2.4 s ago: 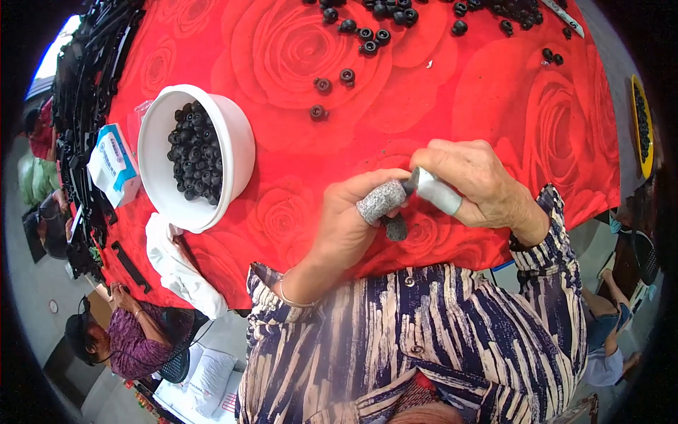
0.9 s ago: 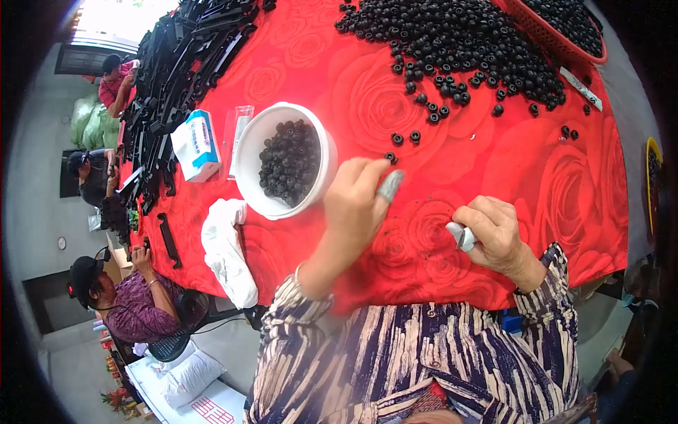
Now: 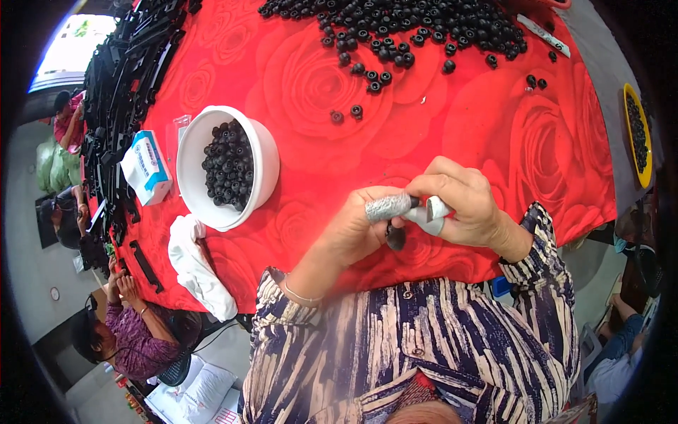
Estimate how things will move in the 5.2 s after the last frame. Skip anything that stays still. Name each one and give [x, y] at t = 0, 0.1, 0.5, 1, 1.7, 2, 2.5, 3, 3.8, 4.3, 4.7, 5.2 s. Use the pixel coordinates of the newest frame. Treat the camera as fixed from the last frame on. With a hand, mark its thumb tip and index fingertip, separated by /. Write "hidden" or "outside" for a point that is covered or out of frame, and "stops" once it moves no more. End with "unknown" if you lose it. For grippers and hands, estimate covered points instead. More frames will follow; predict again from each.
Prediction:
small tape-wrapped trimming knife: [434, 208] [440, 210] [442, 207] [446, 239] [421, 180] [421, 180] [416, 189] [415, 190] [426, 208] [415, 187] [415, 191] [422, 220]
black plastic bead: [413, 201] [414, 218] [414, 207] [408, 210] [400, 196] [400, 195] [405, 199] [404, 201] [395, 191] [405, 197] [406, 201] [410, 204]
left hand: [398, 201]/[409, 199] [401, 213]/[412, 212] [401, 207]/[413, 202] [402, 214]/[415, 202] [394, 204]/[405, 190] [387, 196]/[401, 185] [393, 206]/[405, 191] [393, 206]/[403, 187] [383, 198]/[397, 186] [391, 201]/[405, 188] [391, 205]/[404, 190] [394, 206]/[410, 194]
right hand: [412, 215]/[412, 190] [417, 233]/[411, 207] [414, 223]/[411, 201] [418, 226]/[413, 201] [425, 199]/[409, 166] [429, 194]/[418, 164] [424, 205]/[414, 182] [421, 208]/[419, 188] [426, 218]/[418, 198] [423, 196]/[411, 173] [423, 203]/[418, 186] [414, 220]/[408, 189]

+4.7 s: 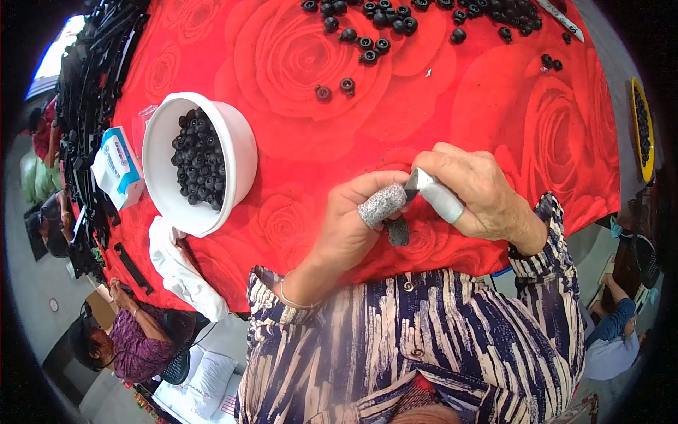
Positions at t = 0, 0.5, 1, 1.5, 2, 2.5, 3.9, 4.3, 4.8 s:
small tape-wrapped trimming knife: [418, 178] [428, 214] [452, 230] [419, 174] [418, 182] [422, 199] [434, 216] [430, 210] [445, 193]
black plastic bead: [323, 93] [323, 93] [323, 93] [323, 93] [323, 93] [323, 93] [323, 93] [360, 132] [410, 191]
left hand: [391, 195]/[406, 176] [395, 196]/[413, 182] [396, 199]/[411, 183] [389, 194]/[407, 180] [385, 196]/[402, 178] [392, 198]/[412, 191] [282, 149]/[275, 132] [326, 87]/[326, 71] [394, 191]/[408, 173]
right hand: [427, 192]/[422, 172] [417, 212]/[412, 178] [427, 213]/[431, 193] [428, 187]/[418, 162] [429, 195]/[418, 174] [433, 205]/[421, 187] [415, 199]/[423, 186] [417, 200]/[424, 185] [420, 199]/[413, 173]

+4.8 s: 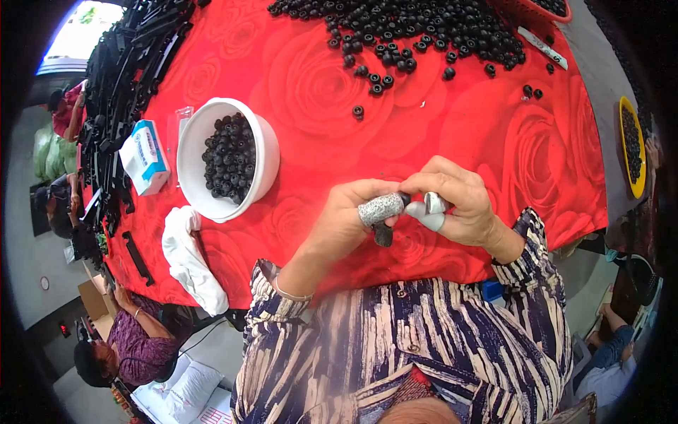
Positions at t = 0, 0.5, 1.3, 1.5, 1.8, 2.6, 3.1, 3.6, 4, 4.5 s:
small tape-wrapped trimming knife: [433, 202] [439, 228] [416, 185] [414, 187] [412, 190] [412, 190] [412, 189] [411, 191] stops
left hand: [391, 200]/[404, 188] [397, 213]/[409, 203] [394, 213]/[405, 192] [393, 211]/[403, 190] [392, 210]/[404, 191] [390, 208]/[403, 192] [386, 202]/[400, 190] stops
right hand: [413, 209]/[407, 184] [413, 220]/[413, 201] [424, 202]/[413, 177] [424, 203]/[412, 178] [423, 205]/[413, 184] stops

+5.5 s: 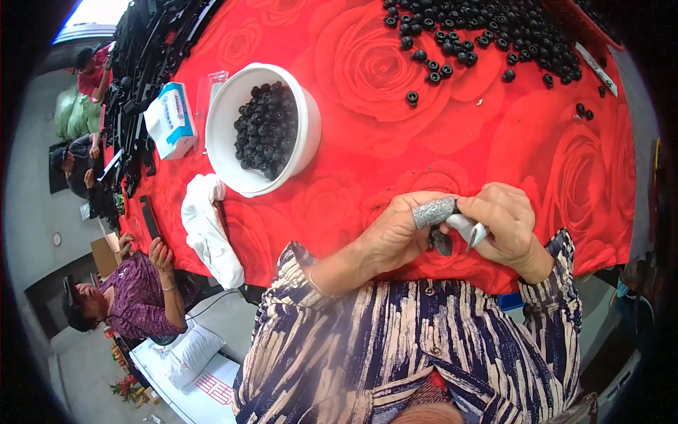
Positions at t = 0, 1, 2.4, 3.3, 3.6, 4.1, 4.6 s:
small tape-wrapped trimming knife: [477, 234] [485, 239] [474, 224] [473, 205] [476, 222] [478, 242] [474, 261]
black plastic bead: [412, 98] [412, 98] hidden [450, 200] [457, 211] [456, 214] [453, 221]
left hand: [445, 201]/[459, 210] [446, 208]/[460, 195] [413, 105]/[410, 88] [437, 201]/[445, 197] [446, 210]/[452, 210] [443, 217]/[456, 208] [443, 229]/[456, 214]
right hand: [452, 226]/[462, 202] [459, 225]/[468, 200] [457, 211]/[465, 200] [451, 214]/[452, 189] [454, 223]/[457, 201] [453, 227]/[457, 202] [460, 239]/[459, 217]

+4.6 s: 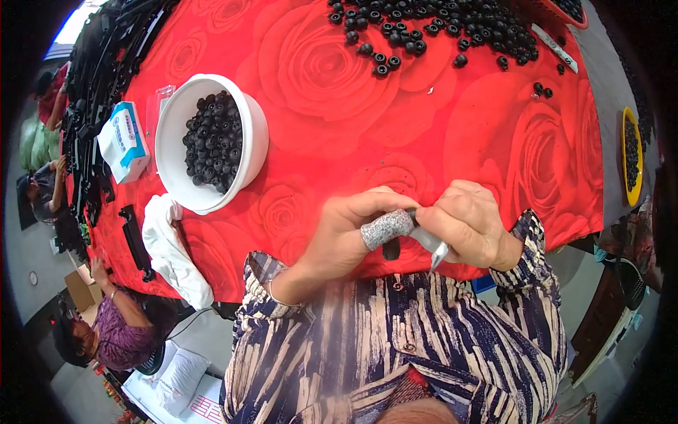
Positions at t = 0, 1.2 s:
small tape-wrapped trimming knife: [440, 252] [412, 187]
black plastic bead: [412, 216] [400, 198]
left hand: [403, 224]/[416, 207] [394, 210]/[404, 190]
right hand: [422, 231]/[418, 210] [420, 200]/[412, 179]

